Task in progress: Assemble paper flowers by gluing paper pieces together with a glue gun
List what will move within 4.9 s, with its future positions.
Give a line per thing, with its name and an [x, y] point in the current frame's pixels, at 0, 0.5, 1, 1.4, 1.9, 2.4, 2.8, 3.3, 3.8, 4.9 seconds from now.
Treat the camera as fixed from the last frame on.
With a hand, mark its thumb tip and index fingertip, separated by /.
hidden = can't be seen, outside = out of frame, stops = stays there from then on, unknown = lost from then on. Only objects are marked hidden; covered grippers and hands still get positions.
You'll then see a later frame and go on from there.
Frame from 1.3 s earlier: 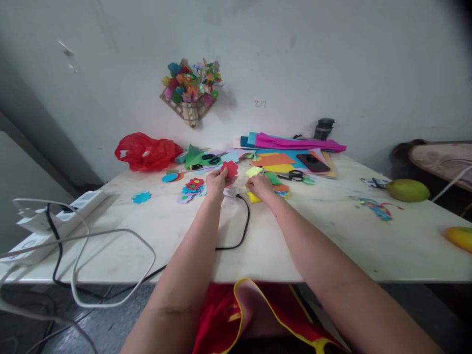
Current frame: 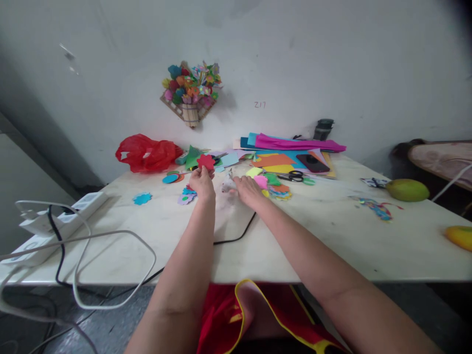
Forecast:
red paper flower: [206, 162] [217, 170] [229, 172] [229, 174] stops
white glue gun: [231, 183] [257, 160] [263, 159] [258, 164] stops
left hand: [203, 166]/[206, 168] [216, 172]/[216, 172] [229, 174]/[228, 175] [233, 177]/[233, 176] stops
right hand: [236, 189]/[235, 182] [252, 172]/[253, 171] [254, 171]/[258, 173] [250, 176]/[257, 181] stops

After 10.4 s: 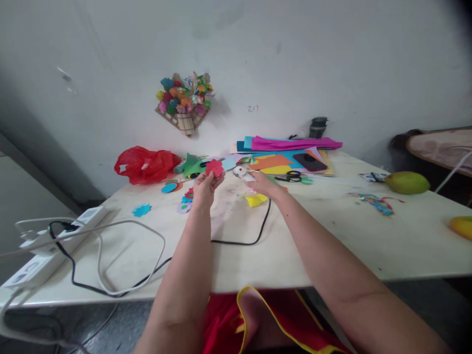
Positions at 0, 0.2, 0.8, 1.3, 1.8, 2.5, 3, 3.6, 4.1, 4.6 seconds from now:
red paper flower: [215, 168] [210, 165] [219, 169] [227, 175] [229, 176] [235, 180] [236, 181] stops
white glue gun: [243, 173] [235, 184] [229, 197] [233, 200] stops
left hand: [215, 170]/[212, 173] [210, 168]/[207, 172] [220, 171]/[217, 175] [227, 175]/[224, 179] [229, 176]/[225, 181] [235, 180]/[230, 183] stops
right hand: [246, 183]/[242, 179] [238, 191]/[236, 184] [234, 188]/[236, 190] [244, 191]/[244, 191] [244, 189]/[244, 190] [240, 173]/[241, 174] [238, 176]/[237, 177] [238, 177]/[237, 176] [242, 169]/[243, 167] unknown

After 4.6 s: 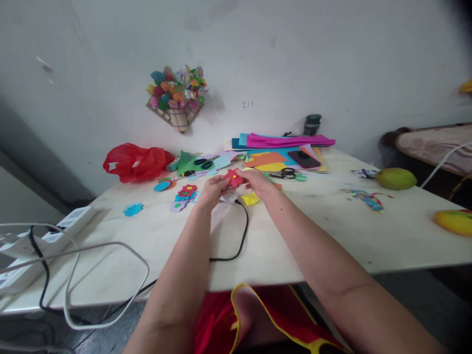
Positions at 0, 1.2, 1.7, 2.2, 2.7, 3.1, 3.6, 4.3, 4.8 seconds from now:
red paper flower: [235, 178] [236, 179] [237, 175] [232, 177] [229, 181] [230, 180] [229, 178] [223, 178] [225, 177]
small yellow paper circle: [235, 177] hidden [236, 173] [232, 176] [231, 178] [230, 179] [228, 177] [223, 177] [224, 176]
left hand: [233, 179]/[229, 180] [235, 180]/[230, 183] [234, 180]/[230, 182] [227, 170]/[227, 180] [234, 176]/[232, 179] [228, 173]/[226, 181] [228, 173]/[221, 182] [222, 171]/[216, 180] [223, 171]/[217, 180]

